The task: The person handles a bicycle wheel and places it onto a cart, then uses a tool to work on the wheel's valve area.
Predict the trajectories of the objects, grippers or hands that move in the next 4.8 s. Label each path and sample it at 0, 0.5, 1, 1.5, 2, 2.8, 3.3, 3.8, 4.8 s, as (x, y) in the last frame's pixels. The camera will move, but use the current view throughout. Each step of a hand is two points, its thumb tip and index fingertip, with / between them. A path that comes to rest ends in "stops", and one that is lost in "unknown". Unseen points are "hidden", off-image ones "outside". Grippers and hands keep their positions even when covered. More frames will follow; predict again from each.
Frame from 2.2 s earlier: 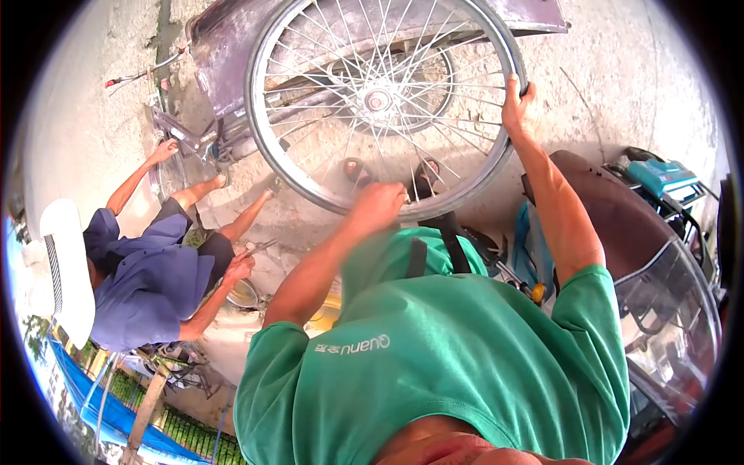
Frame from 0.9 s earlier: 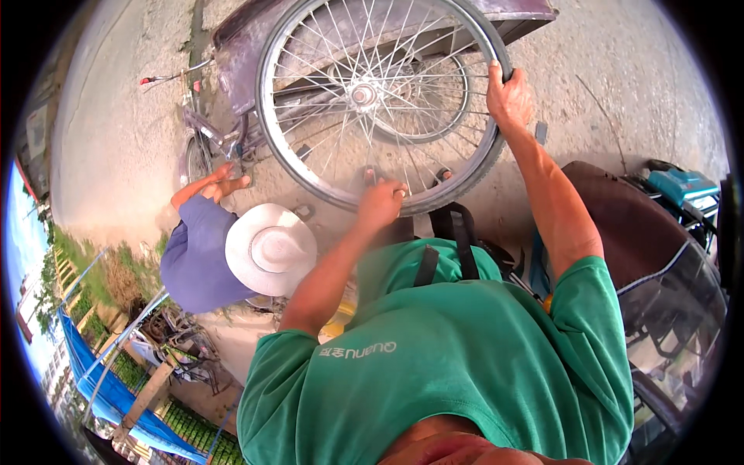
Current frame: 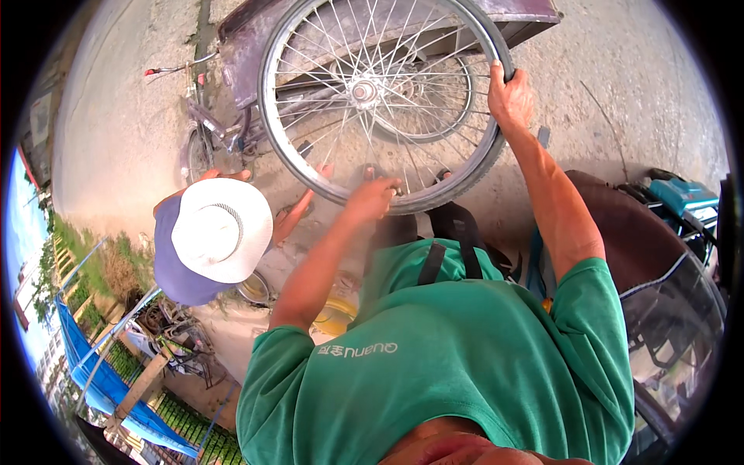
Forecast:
purple cargo tricycle: (343, 56) (345, 56) (340, 61) (343, 64) (343, 47) (343, 31) (339, 33) (325, 51) (351, 22)
left hand: (394, 191)/(396, 185) (394, 194)/(398, 188) (375, 179)/(380, 176) (377, 180)/(382, 183) (379, 172)/(375, 174) (406, 179)/(385, 181) (399, 167)/(376, 178) (361, 171)/(335, 171) (475, 131)/(461, 134)
right hand: (494, 64)/(511, 79) (493, 63)/(511, 79) (492, 64)/(508, 79) (495, 69)/(508, 84) (503, 85)/(515, 97) outside outside outside outside

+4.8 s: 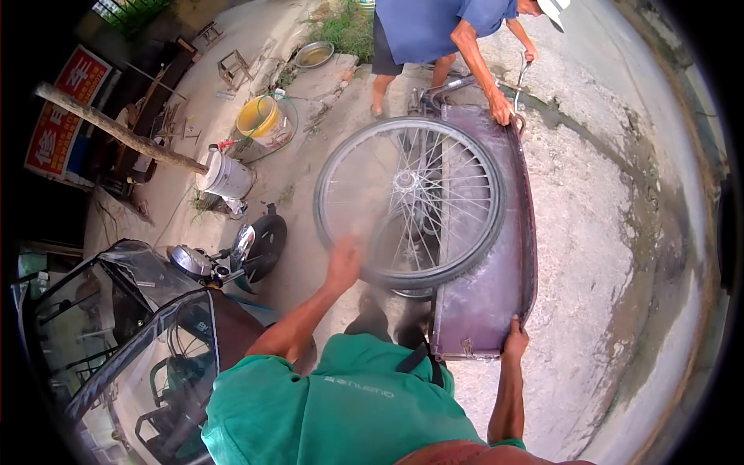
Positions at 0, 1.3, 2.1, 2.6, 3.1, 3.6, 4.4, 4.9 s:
purple cargo tricycle: (465, 203) (448, 206) (468, 236) (467, 231) (465, 224) (481, 230) (476, 262) (478, 270)
left hand: (361, 251)/(362, 242) (344, 259)/(343, 251) (394, 336)/(389, 327) (412, 340)/(411, 339) (408, 342)/(405, 344) (421, 356)/(415, 356) (431, 369)/(430, 360) (436, 358)/(431, 358)
right hand: (515, 315)/(512, 320) (504, 325)/(500, 330) (488, 320)/(484, 326) (491, 318)/(490, 320) (517, 317)/(514, 308) (512, 203)/(507, 190) (495, 198)/(495, 193) (492, 202)/(490, 198)

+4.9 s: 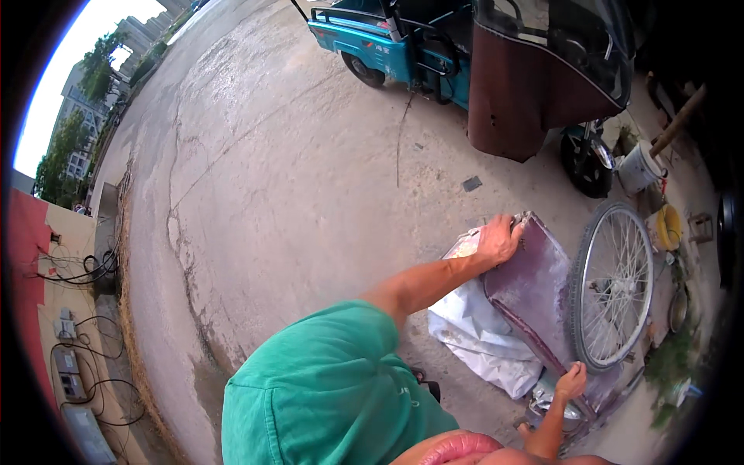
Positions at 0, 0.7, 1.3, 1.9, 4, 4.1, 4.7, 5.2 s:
purple cargo tricycle: (552, 314) (551, 313) (554, 312) (556, 314) (583, 337) stops
left hand: (518, 231)/(509, 229) (528, 341)/(524, 319) (542, 324)/(535, 301) (556, 311)/(550, 287) (439, 289)/(448, 289) (444, 293)/(454, 293) (498, 328)/(501, 324) (516, 331)/(517, 330)
right hand: (578, 360)/(576, 362) (577, 361)/(575, 365) (589, 354)/(587, 358) (594, 348)/(594, 353) (373, 340)/(374, 339) (379, 348)/(379, 347) (384, 371)/(381, 372) (465, 388)/(466, 384)

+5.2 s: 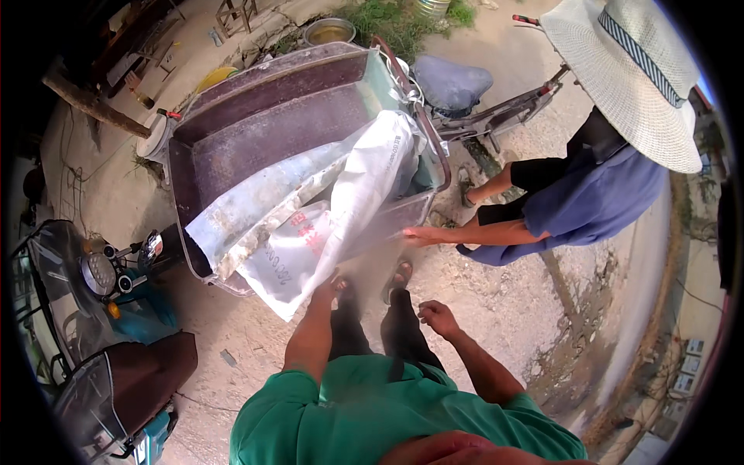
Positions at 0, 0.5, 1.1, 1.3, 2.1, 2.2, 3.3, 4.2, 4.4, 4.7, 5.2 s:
purple cargo tricycle: (320, 169) (307, 171) (306, 168) (302, 167) (295, 208) (292, 209) (302, 217) (305, 213) stops
left hand: (323, 269)/(325, 264) (339, 263)/(332, 262) (351, 273)/(342, 267) (299, 293)/(298, 285) (267, 332)/(286, 311) (266, 335)/(285, 314) (251, 310)/(260, 299) (227, 313)/(212, 302) (222, 303)/(211, 297) (217, 296)/(210, 291) (216, 275)/(210, 271)
right hand: (419, 310)/(416, 307) (359, 259)/(352, 258) (369, 257)/(368, 252) (365, 260)/(362, 253) (400, 254)/(392, 247) (400, 256)/(391, 250) (381, 225)/(379, 222) (382, 206)/(382, 209) (389, 201)/(386, 203) (390, 197)/(386, 199) (396, 178)/(395, 179)

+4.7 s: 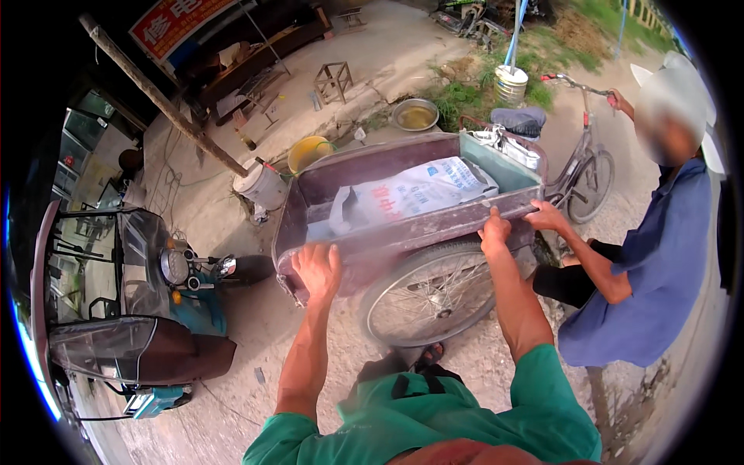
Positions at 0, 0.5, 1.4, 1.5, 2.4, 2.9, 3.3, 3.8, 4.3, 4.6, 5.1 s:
purple cargo tricycle: (418, 221) (415, 230) (418, 247) (423, 246) (431, 247) (430, 248) (422, 236) (412, 214) (401, 203) (403, 199) (406, 191)
left hand: (334, 248)/(327, 245) (343, 227)/(335, 228) (340, 202)/(332, 203) (336, 203)/(329, 205) (326, 208)/(321, 208) (323, 206)/(320, 211) (319, 172)/(313, 175) (318, 137)/(310, 137) (323, 131)/(312, 131) (345, 179)/(333, 177) (332, 216)/(333, 225)
right hand: (494, 204)/(490, 212) (498, 191)/(497, 198) (486, 332)/(477, 337) (481, 334)/(472, 339) (450, 346)/(438, 341) (440, 362)/(429, 359) (485, 329)/(471, 324) (489, 282)/(492, 293) (493, 260)/(497, 271) (497, 249)/(502, 260) (491, 233)/(500, 242)

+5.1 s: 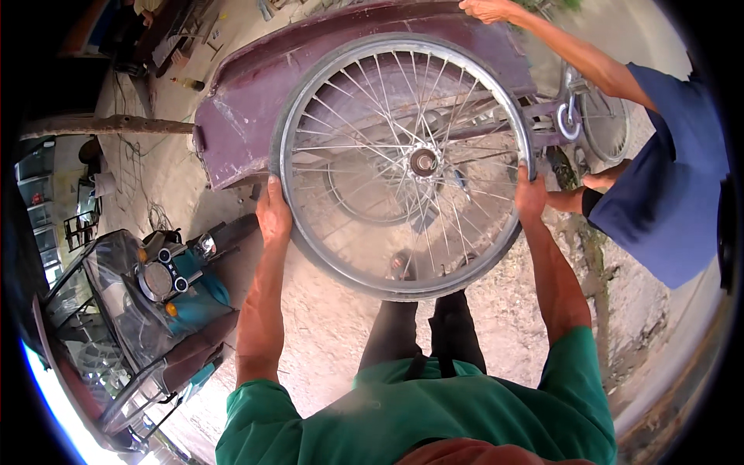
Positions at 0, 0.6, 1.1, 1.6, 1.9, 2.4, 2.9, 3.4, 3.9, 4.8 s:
purple cargo tricycle: (384, 110) (375, 112) (377, 105) (417, 105) (388, 111) (383, 125) (389, 122) (410, 106) (375, 101) (396, 105)
blue-handled screwdriver: (462, 183) (462, 183) (462, 183) (462, 183) (462, 183) (463, 194) (478, 205) (551, 233) (512, 259) (419, 310)
left hand: (272, 178)/(282, 185) (272, 192)/(279, 203) (278, 211)/(286, 218) (292, 224)/(282, 234) (275, 248)/(273, 257) (262, 243)/(271, 243) (291, 234)/(299, 238) (303, 232)/(295, 244) (327, 223)/(318, 238) (328, 268)/(301, 235)
right hand: (522, 164)/(532, 174) (509, 142)/(519, 149) (509, 131)/(520, 136) (509, 114)/(506, 119) (514, 190)/(508, 192) (465, 211)/(468, 212) (481, 222)/(483, 222) (546, 247)/(548, 244) (541, 221)/(536, 224) (429, 258)/(417, 262)

